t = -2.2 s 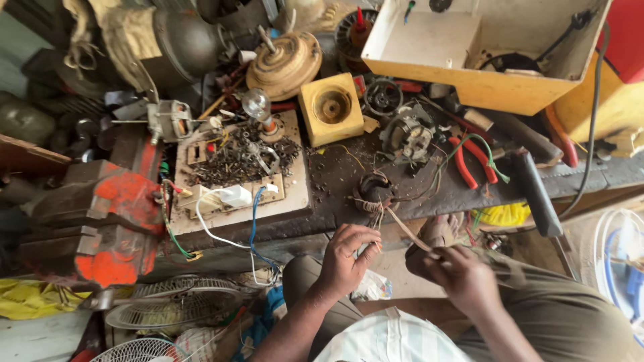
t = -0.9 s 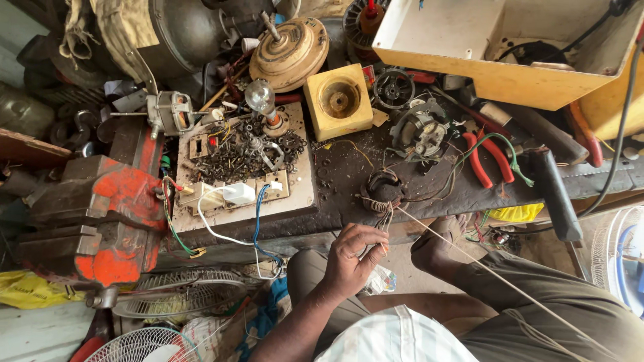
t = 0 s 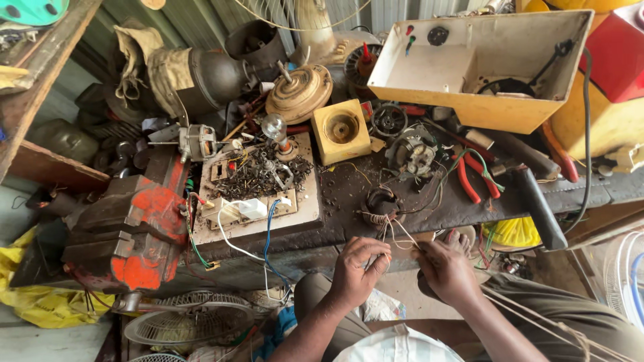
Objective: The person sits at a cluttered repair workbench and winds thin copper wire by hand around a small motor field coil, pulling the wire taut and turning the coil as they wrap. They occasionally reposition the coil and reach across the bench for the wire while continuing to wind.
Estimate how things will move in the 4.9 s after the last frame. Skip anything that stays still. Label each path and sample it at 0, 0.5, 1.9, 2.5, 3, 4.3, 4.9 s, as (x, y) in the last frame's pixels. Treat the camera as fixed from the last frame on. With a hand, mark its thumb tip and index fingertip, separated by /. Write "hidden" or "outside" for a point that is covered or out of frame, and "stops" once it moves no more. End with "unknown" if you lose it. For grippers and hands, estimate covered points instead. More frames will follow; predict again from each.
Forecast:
long thin pale winding thread: (411, 238) (464, 269) (397, 230) (392, 234) (390, 235) (390, 223) (386, 258)
left hand: (389, 256)/(387, 253) (383, 251)/(383, 247) (379, 239)/(367, 220) (376, 236)/(370, 216) (377, 237)/(370, 217) (385, 234)/(381, 211) (384, 232)/(382, 212)
right hand: (413, 256)/(419, 248) (548, 324)/(555, 316) (392, 236)/(387, 221) (382, 208)/(379, 202) (380, 209)/(378, 203) (396, 237)/(402, 223) (392, 294)/(390, 289)

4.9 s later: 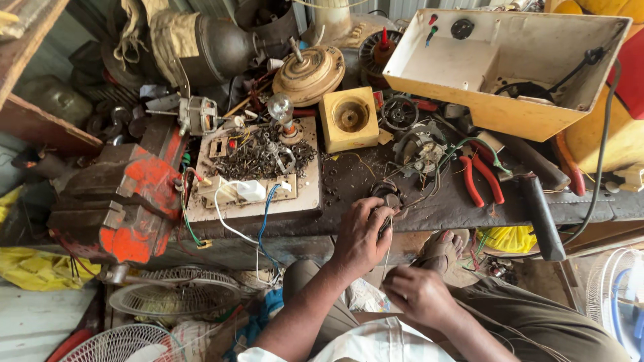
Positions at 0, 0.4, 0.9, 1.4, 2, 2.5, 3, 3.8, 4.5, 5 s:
small motor field coil: (385, 199) (386, 198) (388, 197) (391, 197) (396, 197) (399, 198) (399, 195) (392, 196) stops
long thin pale winding thread: (387, 256) (390, 261) (391, 269) (397, 268) (405, 264) (410, 268) (411, 261) (401, 232) stops
left hand: (388, 230)/(390, 210) (393, 227)/(391, 209) (394, 222)/(393, 212) (399, 219)/(395, 211) (404, 219)/(400, 213) (406, 219)/(402, 214) (408, 215)/(402, 202) (399, 215)/(395, 207) stops
right hand: (389, 293)/(388, 287) (390, 309)/(391, 303) (394, 328)/(395, 323) (401, 322)/(403, 318) (409, 326)/(413, 321) (416, 330)/(414, 325) (416, 321)/(413, 316) (398, 238)/(404, 230) (395, 232)/(398, 227) (397, 234)/(399, 226)

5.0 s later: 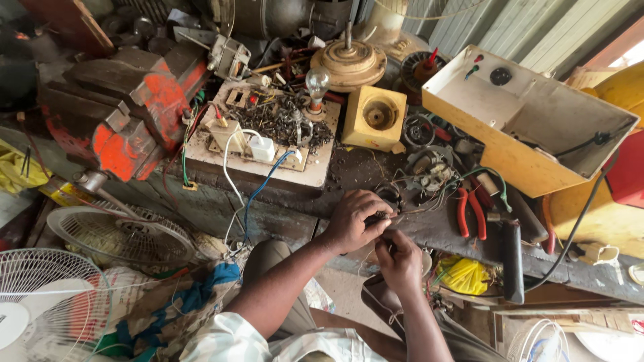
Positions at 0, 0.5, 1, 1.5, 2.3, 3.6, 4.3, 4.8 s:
small motor field coil: (385, 202) (386, 202) (381, 201) (381, 201) (381, 201) (381, 201) (381, 201) (370, 202)
long thin pale winding thread: (383, 236) (387, 243) (387, 252) (404, 260) (403, 259) (375, 263) (363, 243) (360, 240)
left hand: (390, 221)/(390, 211) (388, 226)/(393, 208) (386, 261)/(391, 248) (387, 260)/(396, 254) (391, 263)/(391, 253) (366, 216)/(370, 219) (352, 222)/(357, 225) (347, 224)/(355, 224)
right hand: (379, 241)/(383, 235) (383, 254)/(387, 253) (384, 261)/(384, 261) (427, 252)/(417, 245) (399, 264)/(414, 243) (418, 210)/(419, 206) (397, 198)/(400, 194) (382, 202)/(389, 201)

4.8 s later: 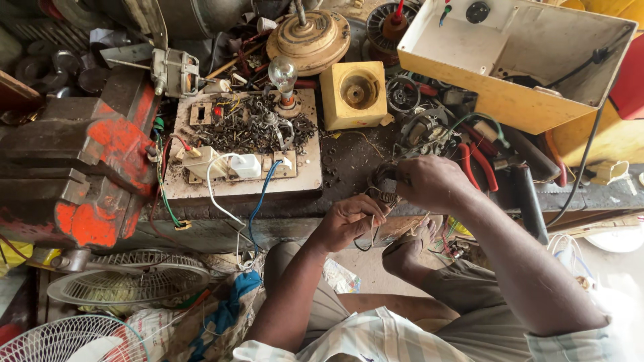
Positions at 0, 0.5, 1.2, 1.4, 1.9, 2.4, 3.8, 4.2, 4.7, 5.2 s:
long thin pale winding thread: (392, 231) (379, 226) (387, 208) (391, 213) (414, 219) (414, 224) (402, 211) (449, 249) (406, 211) (396, 205)
right hand: (403, 185)/(409, 182) (403, 234)/(398, 214) (395, 212)/(400, 204) (399, 219)/(405, 214) (448, 258)/(451, 254) (432, 262)/(433, 257) (412, 238)/(416, 237) (493, 308)/(505, 295) (421, 241)/(433, 224) (413, 231)/(417, 229)

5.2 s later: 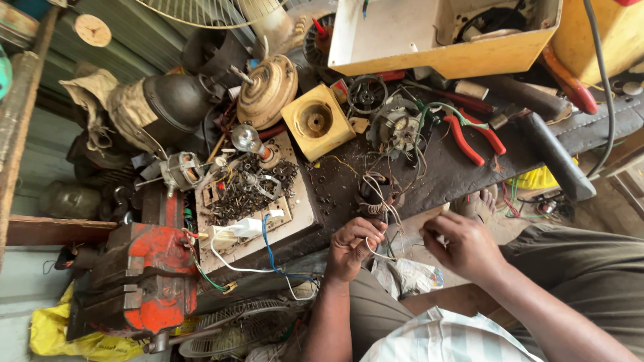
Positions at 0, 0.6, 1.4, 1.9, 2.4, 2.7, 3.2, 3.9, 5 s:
long thin pale winding thread: (392, 216) (390, 211) (404, 224) (407, 216) (429, 237) (399, 215) (398, 207) (398, 212) (388, 191)
left hand: (373, 244)/(375, 243) (376, 240)/(379, 242) (377, 241)/(384, 240) (378, 239)/(384, 238) (390, 233)/(393, 232) (390, 221)/(390, 219) (394, 208)/(396, 202) (390, 214)/(376, 190) (394, 213)/(385, 206)
right hand: (424, 235)/(428, 231) (405, 224)/(411, 223) (439, 240)/(444, 232) (429, 240)/(430, 234) (483, 290)/(483, 285) (436, 250)/(436, 235) (398, 228)/(394, 216) (408, 218)/(408, 209) (400, 197)/(400, 188)

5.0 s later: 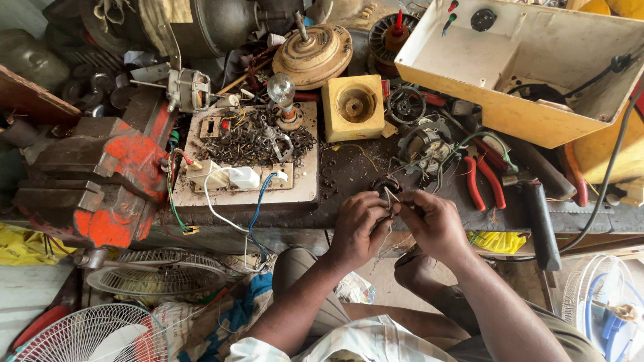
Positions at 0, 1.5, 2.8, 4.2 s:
small motor field coil: (386, 194) (391, 197) (401, 218) (389, 196)
long thin pale winding thread: (391, 199) (409, 259) (407, 276) (411, 272)
left hand: (389, 221)/(386, 211) (397, 223)/(399, 213) (412, 232)/(408, 222) (403, 263)/(407, 252)
right hand: (398, 209)/(401, 201) (426, 302)/(434, 299) (420, 327)/(426, 327) (429, 336)/(438, 332)

